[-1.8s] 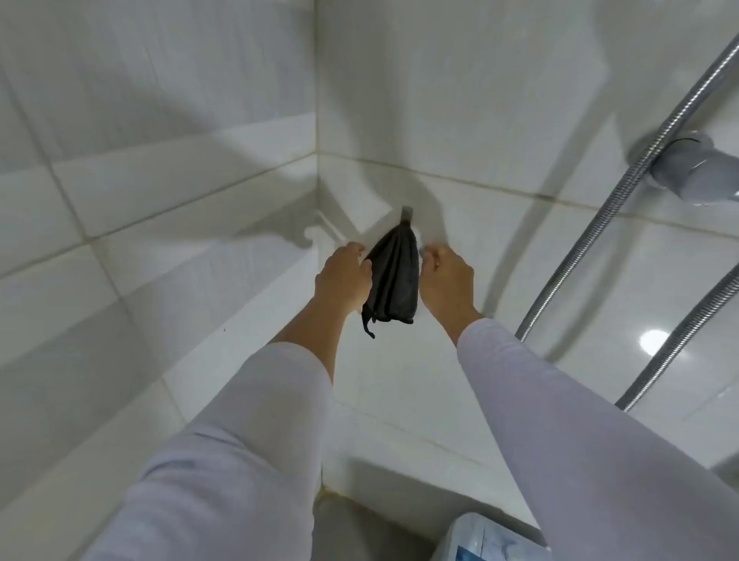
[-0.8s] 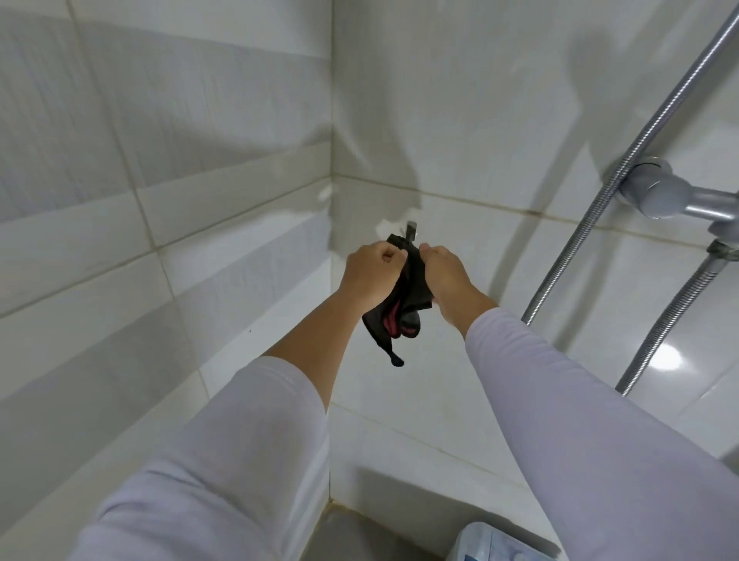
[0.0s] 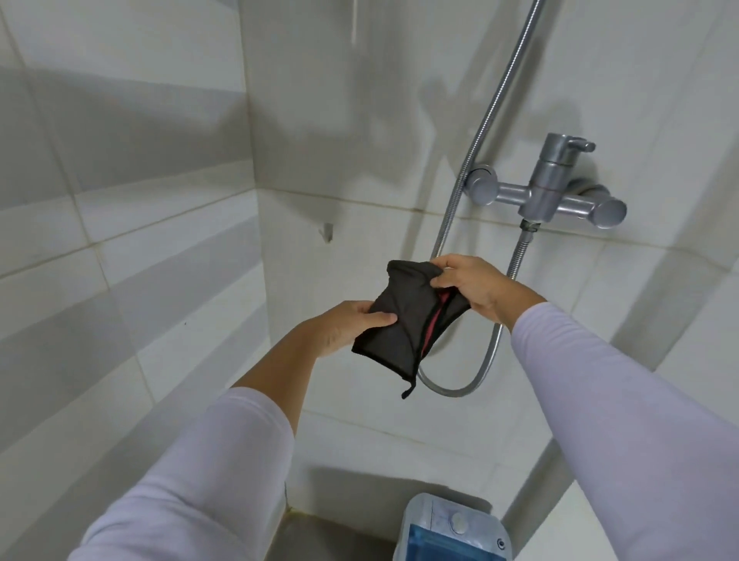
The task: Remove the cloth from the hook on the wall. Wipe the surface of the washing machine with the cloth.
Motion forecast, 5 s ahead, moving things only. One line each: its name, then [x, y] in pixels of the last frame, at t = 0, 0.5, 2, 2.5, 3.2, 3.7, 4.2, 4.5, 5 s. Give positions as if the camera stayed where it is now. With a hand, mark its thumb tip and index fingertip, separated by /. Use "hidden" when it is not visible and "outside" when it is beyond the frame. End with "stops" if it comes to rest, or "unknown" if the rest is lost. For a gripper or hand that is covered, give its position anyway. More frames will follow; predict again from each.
dark grey cloth with red lining: [409, 318] [461, 353] [508, 551] outside [513, 538] [498, 533] [499, 551] [504, 558] [504, 537]
left hand: [399, 317]/[395, 318] [454, 310]/[468, 329] [452, 529]/[454, 512] outside/[441, 544] [451, 557]/[456, 511] [450, 554]/[453, 508] stops
right hand: [432, 286]/[420, 274] [471, 353]/[458, 341] [512, 552]/[503, 527] outside [519, 542]/[515, 520] [502, 534]/[492, 514] [507, 557]/[488, 537] [508, 560]/[493, 553] [511, 542]/[496, 523]

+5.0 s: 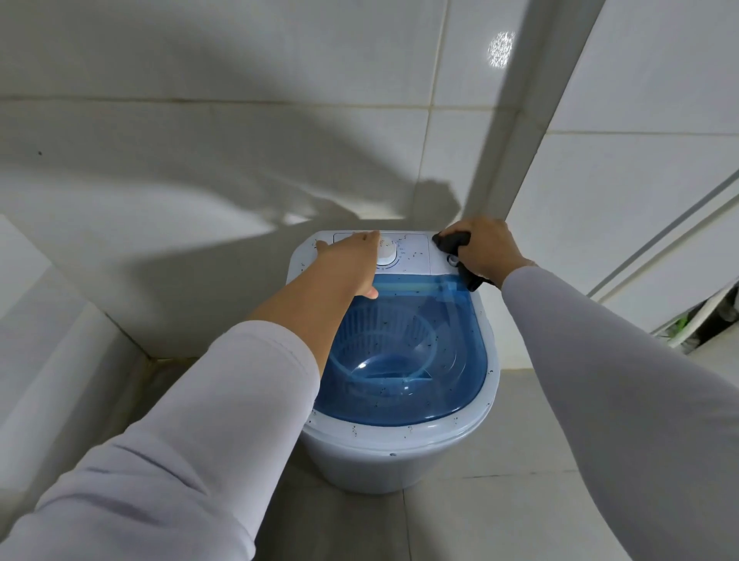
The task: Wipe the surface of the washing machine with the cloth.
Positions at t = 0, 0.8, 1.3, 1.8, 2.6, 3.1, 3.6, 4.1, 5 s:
dark grey cloth with red lining: [456, 248] [487, 306] [498, 340] [510, 380] [491, 450] [484, 432] [457, 452] [406, 466] [481, 417]
left hand: [373, 294]/[371, 227] [368, 289]/[374, 217] [362, 333]/[350, 253] [362, 343]/[355, 264] [360, 347]/[359, 262] [358, 371]/[344, 277] [359, 373]/[341, 285] [359, 373]/[337, 285] [351, 361]/[289, 307]
right hand: [469, 247]/[441, 235] [490, 290]/[464, 283] [494, 322]/[472, 318] [485, 352]/[482, 356] [495, 439]/[467, 414] [485, 416]/[484, 401] [464, 436]/[462, 426] [401, 440]/[407, 427] [453, 412]/[435, 383]

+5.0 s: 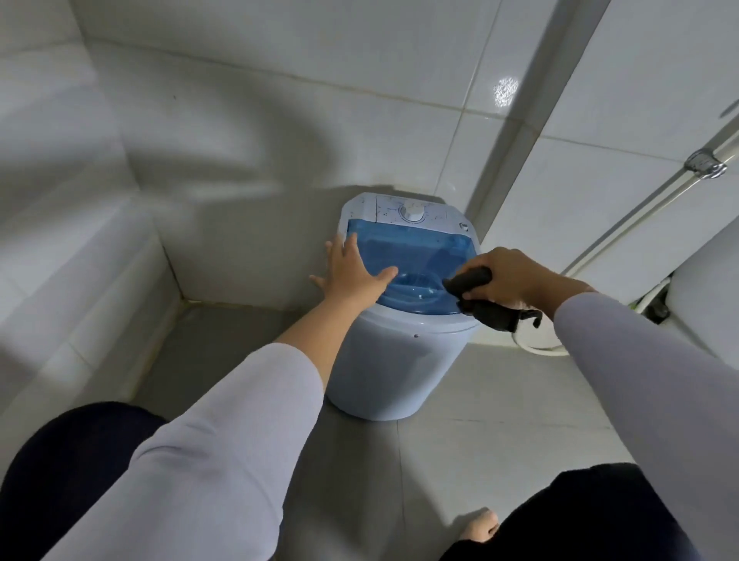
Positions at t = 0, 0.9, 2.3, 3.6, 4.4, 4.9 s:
dark grey cloth with red lining: [484, 300] [380, 300] [346, 250] [349, 228] [352, 207] [367, 204]
left hand: [395, 267]/[351, 230] [409, 305]/[316, 286] [398, 311]/[315, 273] [348, 259]/[301, 212] [349, 261]/[307, 211] [348, 262]/[308, 211]
right hand: [467, 294]/[454, 281] [387, 290]/[364, 310] [344, 243]/[328, 248] [361, 219]/[334, 217] [365, 198]/[351, 196] [372, 186]/[368, 187]

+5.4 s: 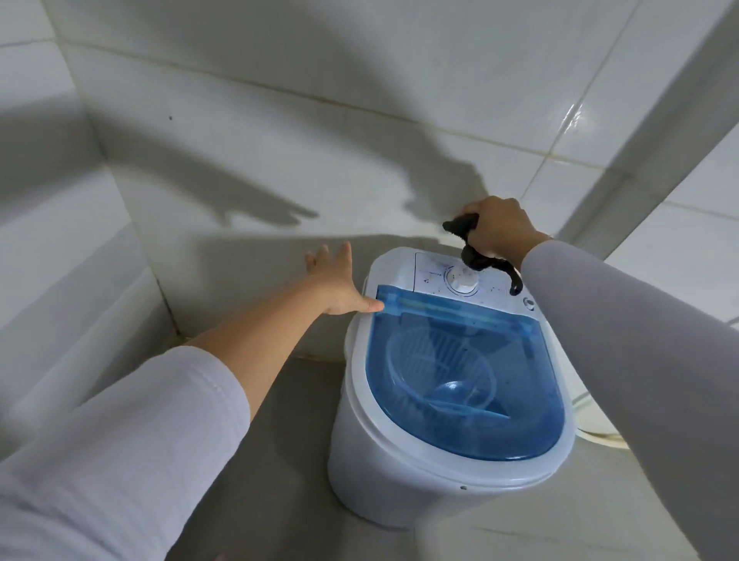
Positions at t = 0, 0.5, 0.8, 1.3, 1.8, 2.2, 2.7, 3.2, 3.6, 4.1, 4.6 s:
dark grey cloth with red lining: [476, 244] [440, 256] [440, 261] [434, 286] [475, 297] [509, 255] [486, 268] [499, 285] [497, 306] [522, 297] [477, 277]
left hand: [382, 304]/[341, 237] [381, 300]/[357, 234] [381, 300]/[360, 233] [381, 299]/[357, 233] [382, 298]/[352, 228] [425, 276]/[398, 214] [420, 281]/[402, 220] [421, 283]/[391, 222] stops
right hand: [479, 228]/[453, 216] [444, 245]/[429, 241] [445, 250]/[425, 246] [448, 271]/[415, 271] [480, 285]/[448, 286] [519, 241]/[474, 238] [497, 261]/[457, 256] [511, 275]/[482, 267] [504, 296]/[477, 288] [533, 281]/[490, 278] [481, 263]/[461, 260]

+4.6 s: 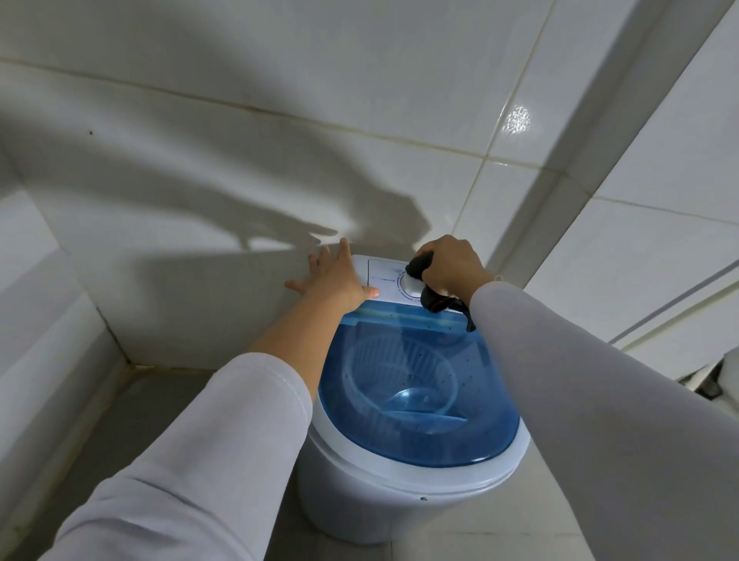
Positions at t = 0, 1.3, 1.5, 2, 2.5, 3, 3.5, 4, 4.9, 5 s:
dark grey cloth with red lining: [428, 281] [350, 286] [320, 278] [320, 300] [328, 299] [377, 306] [449, 319] [485, 331] [335, 331] [343, 328]
left hand: [376, 290]/[340, 234] [329, 343]/[281, 294] [330, 343]/[282, 294] [328, 343]/[279, 291] [325, 342]/[271, 291] [322, 341]/[269, 292] [321, 342]/[271, 292] [323, 342]/[274, 295] [332, 367]/[280, 307] [331, 368]/[279, 308]
right hand: [431, 268]/[413, 265] [364, 272]/[334, 268] [358, 284]/[330, 273] [321, 302]/[309, 284] [341, 304]/[318, 289] [393, 311]/[367, 298] [464, 323]/[442, 311] [503, 336]/[483, 322] [349, 332]/[330, 316] [366, 330]/[338, 313]

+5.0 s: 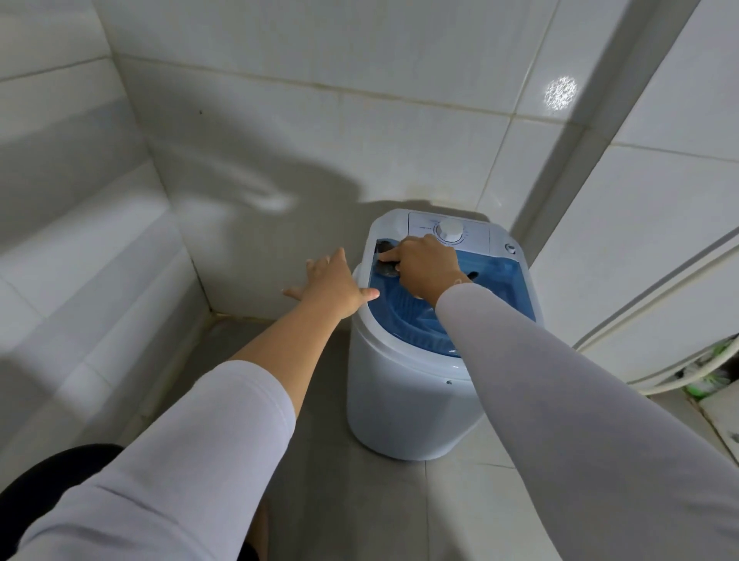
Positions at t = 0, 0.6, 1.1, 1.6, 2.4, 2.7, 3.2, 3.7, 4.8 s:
dark grey cloth with red lining: [387, 260] [465, 267] [516, 281] [376, 280] [438, 286] [482, 291] [531, 305] [375, 293] [522, 321]
left hand: [377, 289]/[336, 245] [375, 289]/[333, 245] [374, 290]/[327, 245] [382, 305]/[331, 255] [377, 305]/[329, 256] [376, 305]/[329, 254] [378, 303]/[332, 257] [378, 316]/[322, 270] [376, 316]/[327, 268]
right hand: [405, 260]/[383, 250] [477, 266]/[466, 262] [522, 279]/[515, 275] [390, 279]/[366, 264] [460, 285]/[431, 272] [500, 294]/[481, 282] [544, 303]/[528, 294] [390, 289]/[371, 274] [534, 327]/[522, 313]

